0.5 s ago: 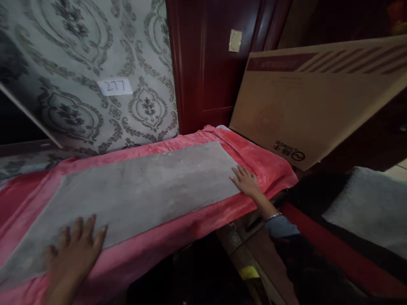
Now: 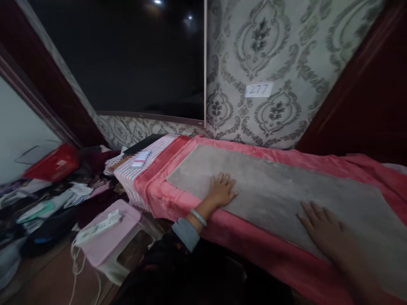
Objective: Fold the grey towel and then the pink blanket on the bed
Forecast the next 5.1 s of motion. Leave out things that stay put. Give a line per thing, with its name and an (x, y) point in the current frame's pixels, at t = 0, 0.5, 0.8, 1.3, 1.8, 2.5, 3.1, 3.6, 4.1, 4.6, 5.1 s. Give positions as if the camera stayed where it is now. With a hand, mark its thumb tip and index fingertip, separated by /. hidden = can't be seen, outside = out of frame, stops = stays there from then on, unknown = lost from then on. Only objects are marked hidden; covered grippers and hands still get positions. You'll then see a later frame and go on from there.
grey towel: (267, 193) (267, 193) (267, 193) (267, 193) (267, 193) (267, 193) (267, 193) (267, 193) (289, 198) (308, 202) (311, 204)
left hand: (238, 192)/(235, 179) (186, 178)/(184, 171) (222, 173)/(221, 163) (234, 171)/(234, 163) unknown

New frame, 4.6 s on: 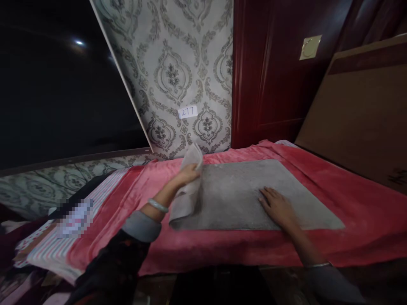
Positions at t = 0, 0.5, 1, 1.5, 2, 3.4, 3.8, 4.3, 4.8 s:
left hand: (198, 176)/(204, 174) (208, 184)/(208, 182) (182, 197)/(184, 193) (189, 202)/(186, 192) (189, 203)/(190, 194) (204, 182)/(202, 173) (190, 198)/(187, 189) (189, 201)/(186, 193) (204, 183)/(206, 177)
right hand: (261, 198)/(259, 190) (261, 197)/(259, 190) (225, 187)/(228, 186) (232, 186)/(232, 184) (231, 179)/(232, 177) (223, 199)/(220, 187) (239, 204)/(236, 193) (235, 204)/(233, 194) (222, 217)/(222, 201)

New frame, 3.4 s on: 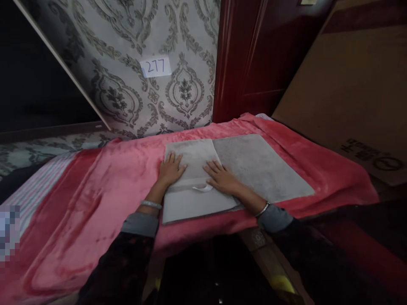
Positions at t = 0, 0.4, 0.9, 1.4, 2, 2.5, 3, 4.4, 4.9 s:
grey towel: (229, 174) (227, 174) (224, 173) (224, 173) (224, 173) (224, 173) (222, 173) (205, 179) (203, 177)
left hand: (184, 165)/(180, 156) (169, 187)/(164, 177) (167, 191)/(163, 181) (185, 168)/(187, 160) (211, 151)/(208, 143) (210, 149)/(208, 142) (216, 180)/(215, 168) (191, 159)/(190, 154) (189, 158)/(188, 150)
right hand: (207, 182)/(202, 169) (224, 186)/(220, 174) (221, 188)/(217, 177) (208, 204)/(206, 185) (214, 212)/(207, 190) (281, 179)/(277, 168) (282, 168)/(283, 172) (221, 211)/(202, 192) (211, 209)/(195, 194)

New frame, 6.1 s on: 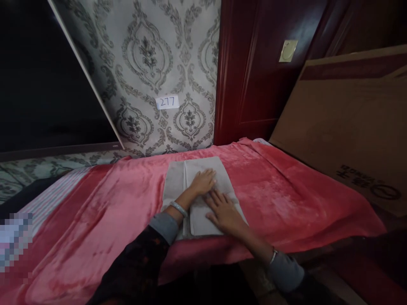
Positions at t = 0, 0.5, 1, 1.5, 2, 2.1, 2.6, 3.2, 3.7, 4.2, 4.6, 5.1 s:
left hand: (214, 181)/(215, 173) (200, 170)/(195, 163) (204, 172)/(201, 164) (196, 170)/(189, 164) (205, 193)/(204, 179) (208, 202)/(207, 186) (196, 213)/(198, 199) (189, 239)/(189, 221) (193, 239)/(201, 224) (194, 238)/(201, 228) stops
right hand: (207, 210)/(205, 195) (208, 217)/(202, 200) (206, 169)/(204, 162) (205, 171)/(207, 164) (210, 185)/(211, 174) (211, 192)/(211, 179) (226, 205)/(224, 192) (231, 227)/(228, 212) (202, 222)/(197, 208) (192, 180)/(190, 171) (186, 175)/(184, 168) (192, 168)/(193, 161)

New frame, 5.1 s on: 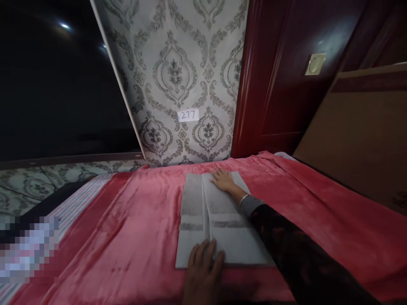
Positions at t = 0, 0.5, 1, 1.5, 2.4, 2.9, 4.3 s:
grey towel: (218, 218) (218, 218) (224, 215) (222, 213) (240, 185) (211, 214) (200, 221)
left hand: (216, 264)/(222, 253) (218, 265)/(224, 247) (224, 269)/(225, 247) (232, 248)/(234, 235) (263, 151)/(245, 153) unknown
right hand: (211, 180)/(211, 172) (259, 212)/(257, 199) (267, 244)/(265, 235) (263, 241)/(261, 234) (255, 226)/(252, 221) (259, 200)/(257, 203) (206, 196)/(208, 184)

